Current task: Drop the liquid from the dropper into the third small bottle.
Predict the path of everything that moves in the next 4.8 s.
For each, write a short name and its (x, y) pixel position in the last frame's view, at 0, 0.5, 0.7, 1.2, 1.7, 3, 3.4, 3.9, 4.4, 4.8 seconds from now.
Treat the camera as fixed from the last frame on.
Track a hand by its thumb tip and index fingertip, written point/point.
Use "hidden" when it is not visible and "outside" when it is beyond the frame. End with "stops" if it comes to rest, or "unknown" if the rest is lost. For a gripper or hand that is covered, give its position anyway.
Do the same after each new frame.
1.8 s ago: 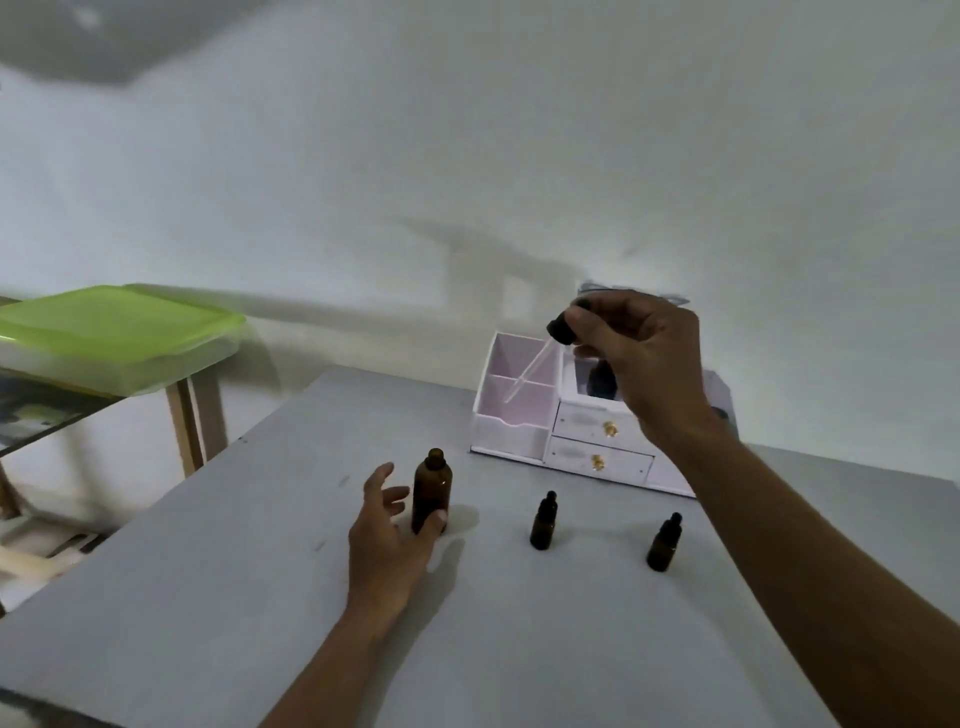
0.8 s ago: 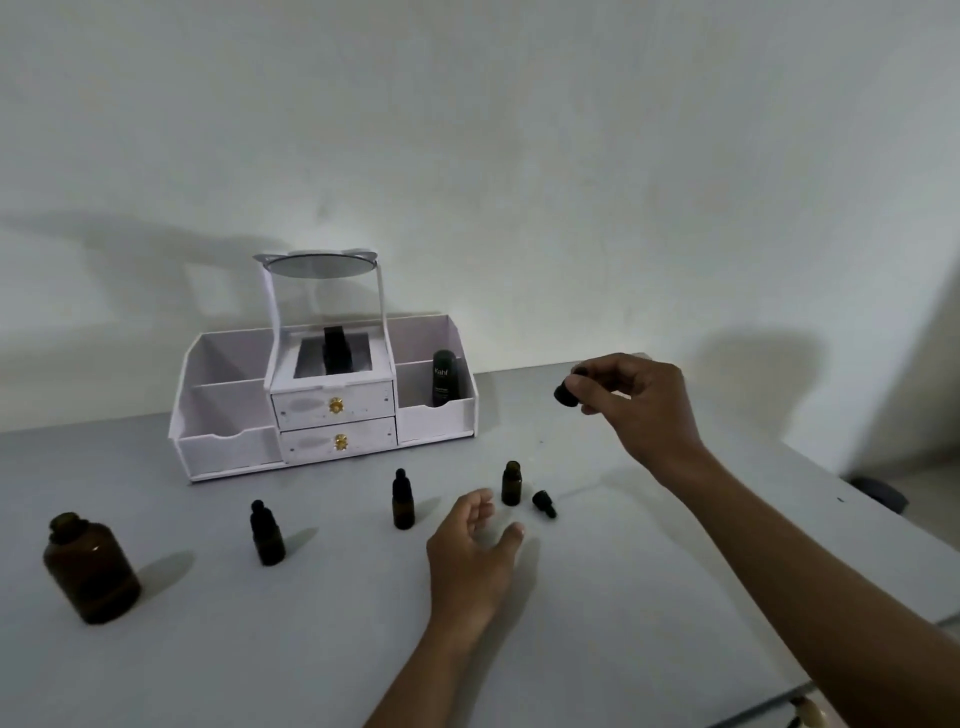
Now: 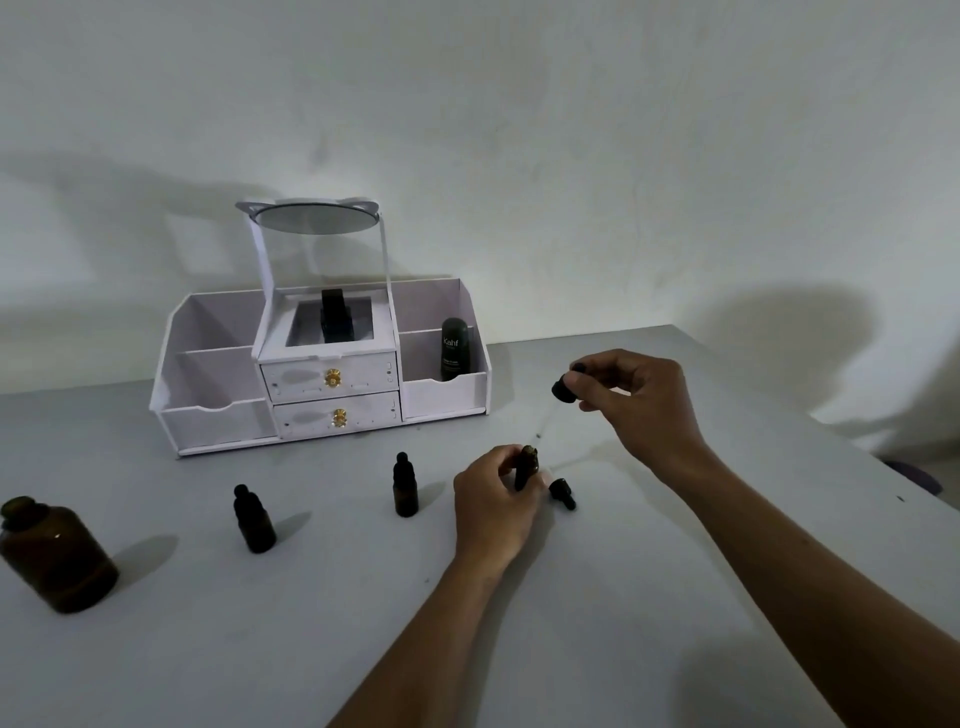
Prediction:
large glass dropper with black cap: (566, 389) (555, 404) (552, 403) (550, 395) (453, 360) outside (4, 518) (4, 516) outside (224, 253)
left hand: (545, 466)/(531, 447) (537, 471)/(530, 447) (536, 470)/(529, 446) (536, 471)/(527, 446) (473, 558)/(459, 525) (72, 552)/(13, 530) (70, 549)/(35, 522) (72, 549)/(27, 523) (79, 558)/(34, 521) (104, 648)/(50, 614)
right hand: (573, 375)/(572, 373) (562, 389)/(558, 398) (557, 390)/(556, 394) (554, 381)/(554, 384) (458, 344)/(458, 334) outside (0, 492)/outside (7, 486)/outside outside (239, 232)/(226, 222)

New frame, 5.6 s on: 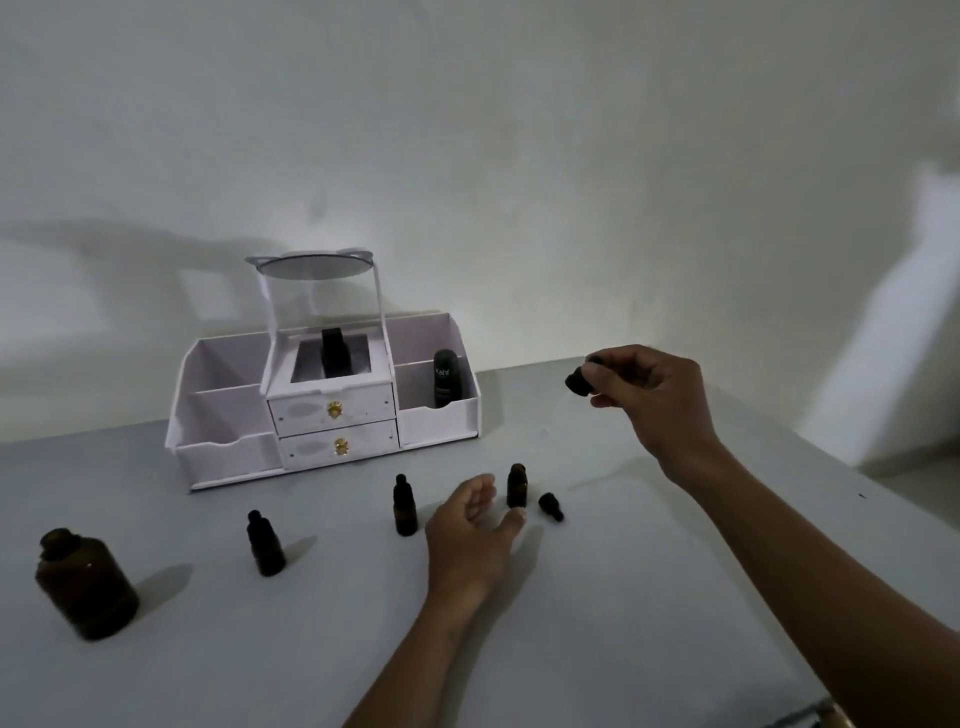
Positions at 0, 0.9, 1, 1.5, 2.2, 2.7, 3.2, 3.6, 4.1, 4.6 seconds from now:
large glass dropper with black cap: (579, 381) (557, 401) (554, 402) (550, 406) (544, 406) (542, 411) (539, 411) (535, 363) (175, 433) outside
left hand: (524, 514)/(495, 477) (527, 489)/(513, 466) (527, 489)/(513, 466) (526, 488)/(515, 466) (523, 488)/(516, 467) (524, 489)/(516, 469) (525, 488)/(513, 465) (509, 504)/(490, 473) (216, 638)/(194, 613) (90, 602)/(30, 567)
right hand: (589, 367)/(589, 365) (567, 388)/(564, 386) (564, 390)/(563, 387) (561, 393)/(560, 390) (554, 391)/(552, 392) (552, 397)/(551, 399) (548, 397)/(547, 397) (547, 348)/(547, 347) (232, 408)/(229, 392) (49, 426)/(39, 415)

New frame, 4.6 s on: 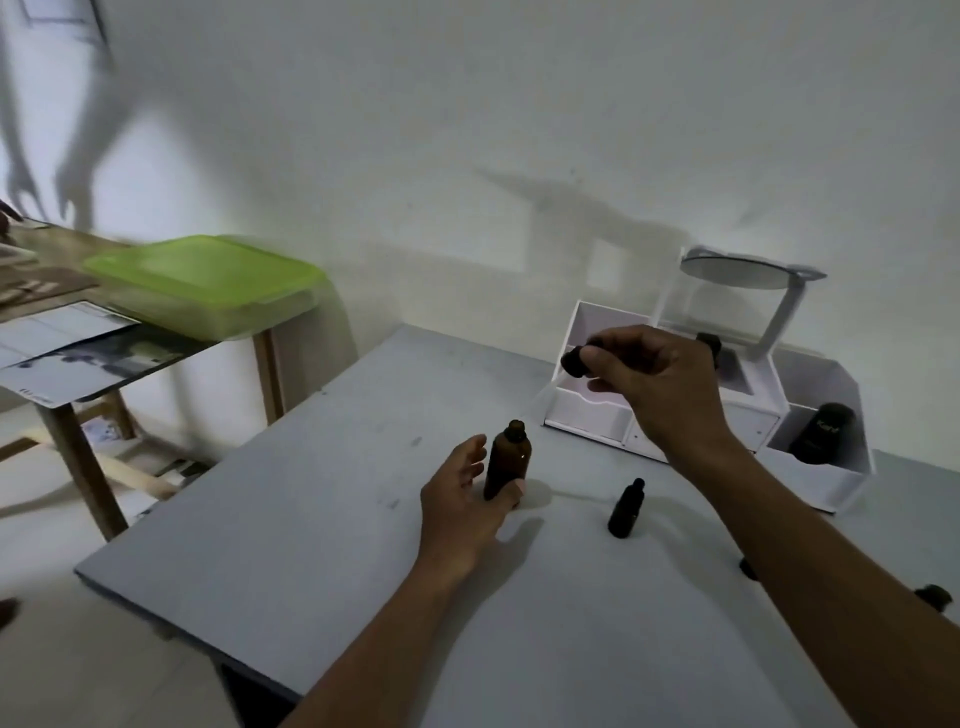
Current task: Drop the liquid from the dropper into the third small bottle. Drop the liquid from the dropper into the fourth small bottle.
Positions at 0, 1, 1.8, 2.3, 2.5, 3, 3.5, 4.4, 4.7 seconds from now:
large glass dropper with black cap: (576, 362) (510, 426) stops
small black dropper cap: (950, 660) (950, 660) (957, 657) outside outside outside outside (935, 587) (936, 589)
left hand: (521, 484)/(485, 436) (513, 480)/(498, 446) (816, 674)/(814, 656) (953, 643)/(932, 577) (951, 629)/(915, 562) (946, 624)/(932, 586) (942, 617)/(934, 589) (938, 621)/(933, 589) (941, 619)/(938, 595)
right hand: (588, 353)/(589, 343) (516, 419)/(520, 399) outside (944, 649)/outside outside outside outside (943, 601)/(959, 563) (929, 598)/outside

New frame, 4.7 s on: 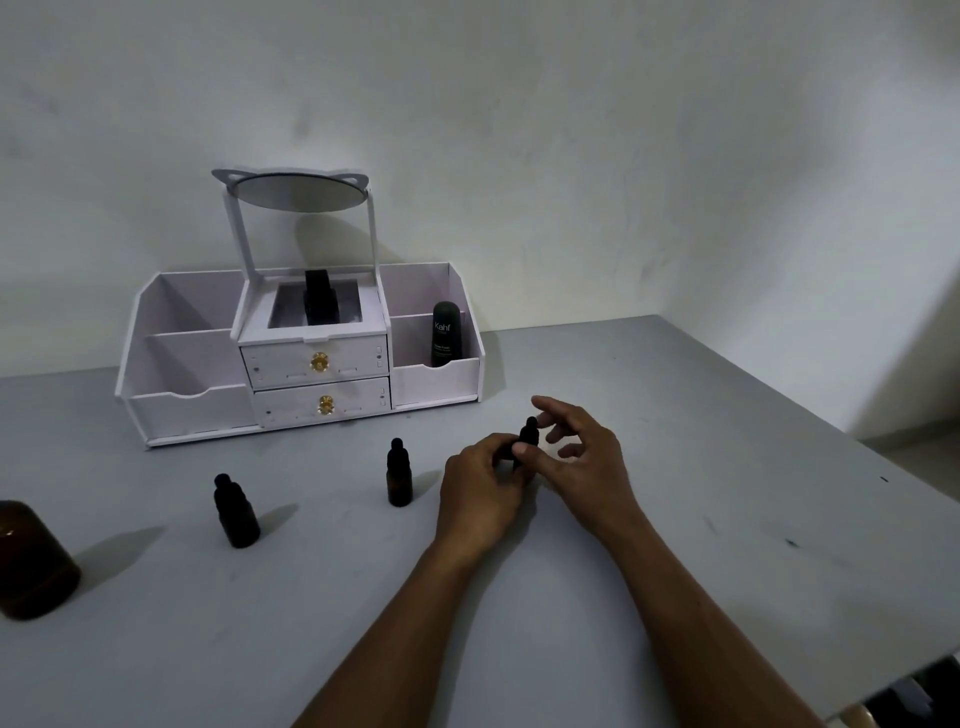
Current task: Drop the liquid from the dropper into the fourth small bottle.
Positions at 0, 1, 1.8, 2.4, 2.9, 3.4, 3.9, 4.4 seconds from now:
left hand: (533, 456)/(530, 437) (532, 460)/(529, 436) (532, 459)/(527, 437) (536, 462)/(517, 427) (402, 560)/(389, 527) outside (14, 558)/outside (21, 558)/outside
right hand: (521, 444)/(533, 400) (522, 446)/(531, 406) (527, 444)/(529, 411) (525, 449)/(535, 405) (487, 440)/(489, 404) (28, 508)/(7, 466) outside outside

